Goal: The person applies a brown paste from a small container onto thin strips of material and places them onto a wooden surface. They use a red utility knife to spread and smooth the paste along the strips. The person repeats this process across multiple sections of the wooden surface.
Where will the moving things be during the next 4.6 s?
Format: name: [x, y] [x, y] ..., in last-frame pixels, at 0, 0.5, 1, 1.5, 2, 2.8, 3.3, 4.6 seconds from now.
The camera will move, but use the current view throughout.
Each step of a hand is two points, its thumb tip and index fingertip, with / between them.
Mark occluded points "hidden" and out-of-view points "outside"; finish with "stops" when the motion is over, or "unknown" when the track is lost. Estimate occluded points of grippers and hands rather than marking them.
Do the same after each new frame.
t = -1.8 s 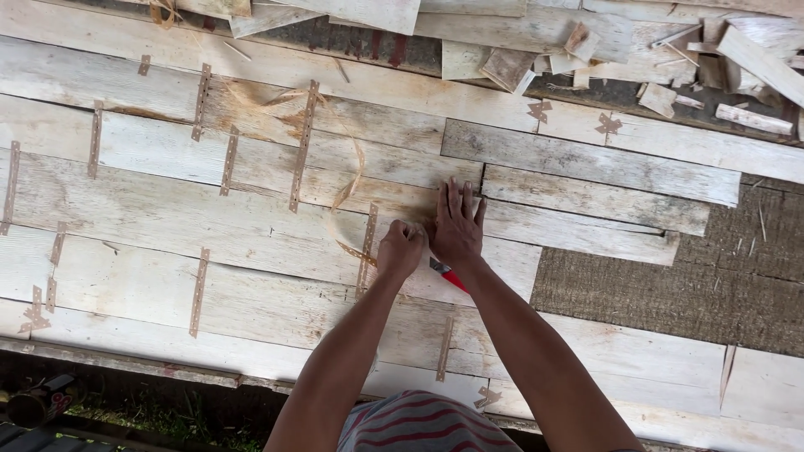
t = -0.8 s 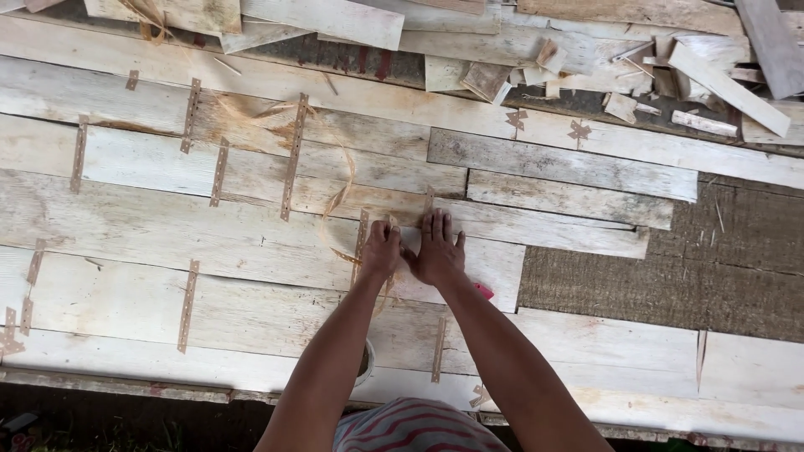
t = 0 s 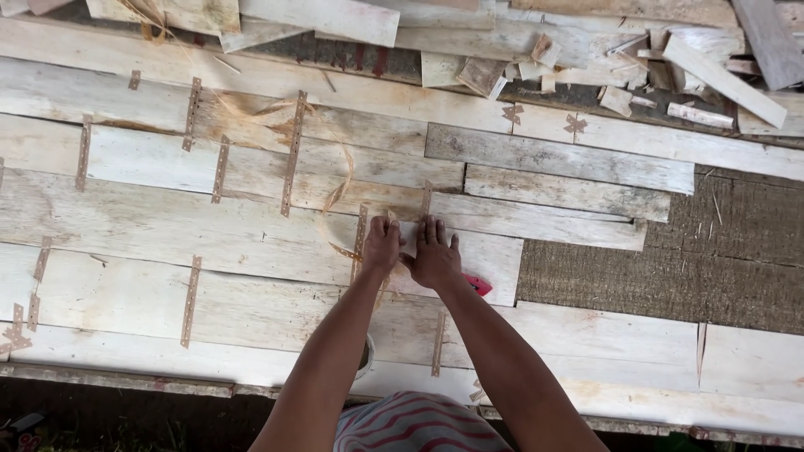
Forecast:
left hand: [395, 222]/[393, 225] [425, 199]/[423, 187] [436, 172]/[431, 157] [438, 176]/[430, 162] [438, 175]/[429, 162] [437, 178]/[430, 165] [427, 172]/[425, 149] [416, 154]/[414, 149]
right hand: [400, 254]/[422, 224] [478, 198]/[484, 170] [491, 158]/[508, 137] [490, 155]/[508, 137] [490, 152]/[513, 137] [472, 166]/[475, 141] [471, 161]/[476, 139] [479, 151]/[482, 130]

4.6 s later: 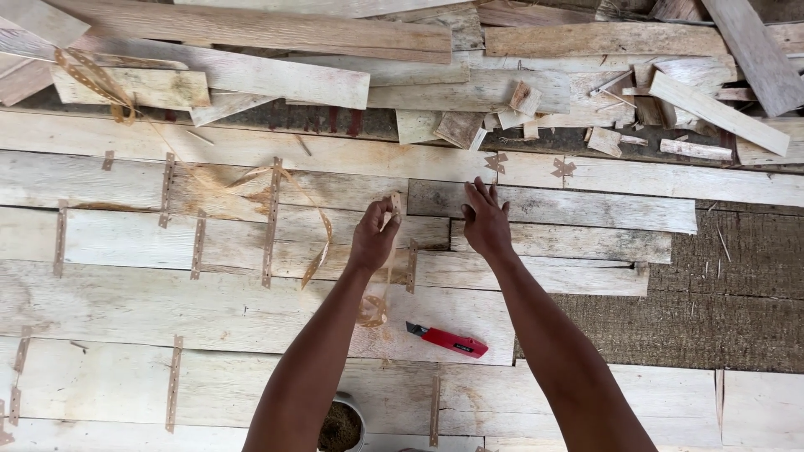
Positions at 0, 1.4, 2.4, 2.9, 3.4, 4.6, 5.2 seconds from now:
long perforated brown paper tape: [318, 259] [290, 321] [306, 328] [309, 334] [319, 355] [379, 304] [400, 276]
left hand: [398, 216]/[395, 211] [294, 384]/[293, 365] outside/[336, 410] outside/[334, 414] [341, 449]/[329, 406] [376, 258]/[377, 245] [405, 176]/[402, 175]
right hand: [464, 206]/[466, 183] [338, 407]/[343, 418] [355, 437]/[361, 433] [364, 446]/[368, 447] outside [386, 337]/[382, 337] [400, 244]/[397, 254]

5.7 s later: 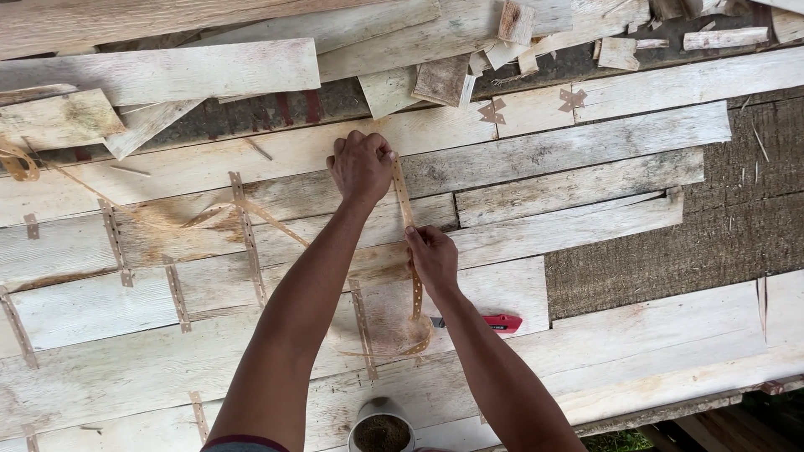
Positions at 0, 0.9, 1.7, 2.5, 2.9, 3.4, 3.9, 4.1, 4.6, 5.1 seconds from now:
red utility knife: [492, 323] [492, 323] [492, 323] [492, 323] [492, 323] [492, 323] [492, 323] [492, 323] [473, 272] [472, 229]
long perforated brown paper tape: [415, 274] [413, 280] [416, 277] [415, 282] [417, 281] [417, 281] [418, 296] [421, 306] stops
left hand: [392, 156]/[386, 156] [380, 151]/[387, 153] [442, 173]/[406, 128] [396, 216]/[403, 177] [395, 230]/[407, 204] [396, 233]/[408, 209] [396, 256]/[406, 221] [402, 251]/[407, 220] [407, 250]/[414, 230] [409, 251]/[414, 230]
right hand: [406, 230]/[403, 238] [402, 232]/[402, 242] [404, 234]/[404, 245] [396, 231]/[401, 249] [402, 229]/[403, 241] [399, 229]/[401, 242] [418, 266]/[420, 264] [454, 307]/[457, 287] [467, 277]/[465, 262] [426, 221]/[430, 221]

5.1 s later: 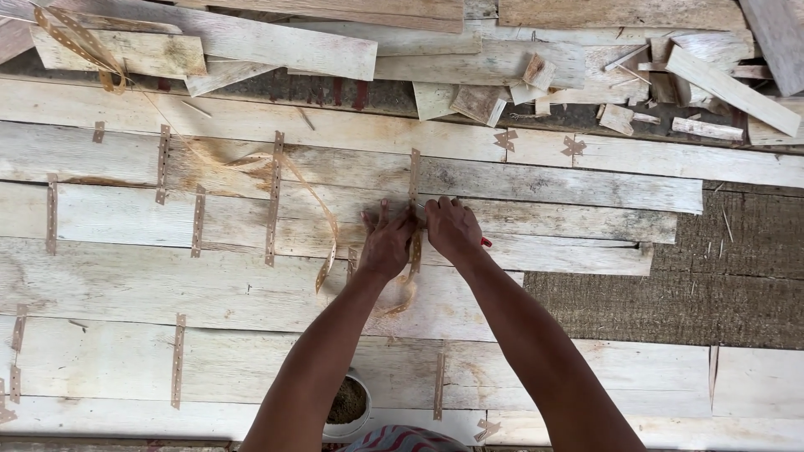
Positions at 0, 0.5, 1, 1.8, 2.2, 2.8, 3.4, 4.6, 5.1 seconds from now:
red utility knife: [467, 234] [460, 241] [462, 235] [469, 267] [451, 318] [442, 300] stops
long perforated brown paper tape: [410, 286] [407, 285] [409, 286] [401, 282] [379, 288] [344, 304] [375, 267] stops
left hand: [409, 237]/[418, 221] [402, 236]/[412, 221] [405, 238]/[415, 222] [391, 245]/[400, 233] [363, 282]/[356, 284] [323, 341]/[312, 332] [331, 381]/[330, 370] [414, 206]/[422, 178] [415, 186]/[414, 184]
right hand: [429, 216]/[433, 217] [445, 230]/[451, 228] [423, 215]/[431, 216] [433, 249]/[441, 251] [387, 314]/[396, 286] [366, 337]/[356, 325] [324, 416]/[336, 388] [430, 216]/[440, 193] [424, 213]/[433, 191]

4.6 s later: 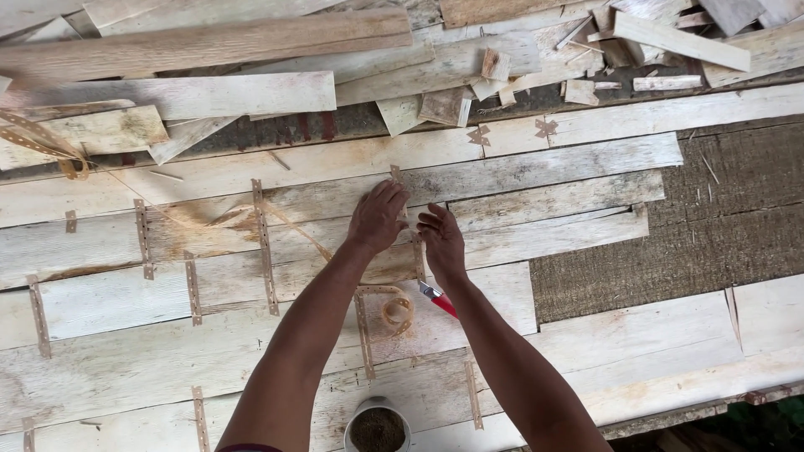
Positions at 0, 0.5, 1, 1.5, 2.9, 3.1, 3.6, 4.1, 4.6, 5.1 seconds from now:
left hand: [406, 224]/[408, 194] [403, 203]/[401, 202] [399, 191]/[400, 193] [399, 183]/[402, 194] [398, 194]/[403, 208] [404, 219]/[409, 212] [407, 235]/[404, 224] [404, 236]/[402, 228] [387, 227]/[381, 201] [403, 252]/[379, 195]
right hand: [425, 230]/[429, 205] [418, 228]/[422, 204] [391, 221]/[402, 202] [392, 221]/[401, 196] [405, 234]/[403, 215] [428, 217]/[427, 201] [413, 231]/[404, 210] [425, 219]/[412, 213] [351, 179]/[347, 151] [398, 156]/[391, 128]

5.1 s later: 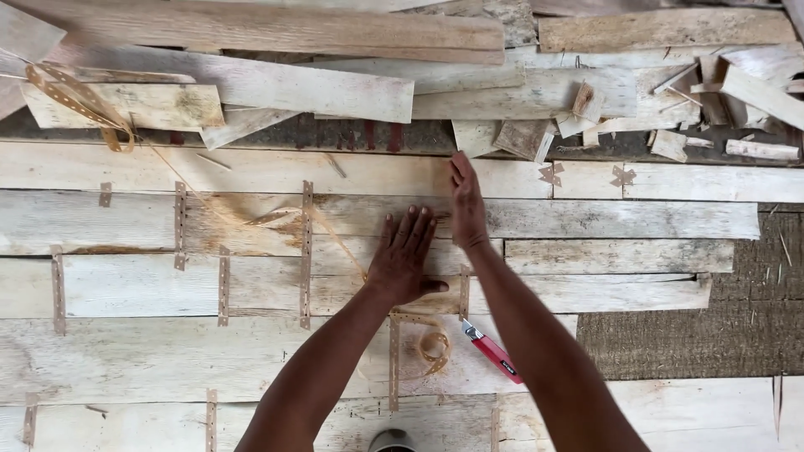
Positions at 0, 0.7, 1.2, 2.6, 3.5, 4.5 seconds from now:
red utility knife: [492, 352] [492, 352] [492, 352] [492, 352] [484, 353] [497, 385]
left hand: [452, 290]/[434, 222] [440, 293]/[427, 235] [439, 290]/[426, 237] [436, 289]/[426, 238] [480, 296]/[463, 240] [477, 414]/[475, 387]
right hand: [470, 189]/[461, 152] [442, 220]/[439, 212] [435, 229]/[439, 224] [437, 231]/[436, 228] [476, 357]/[486, 338] [491, 393]/[502, 368]

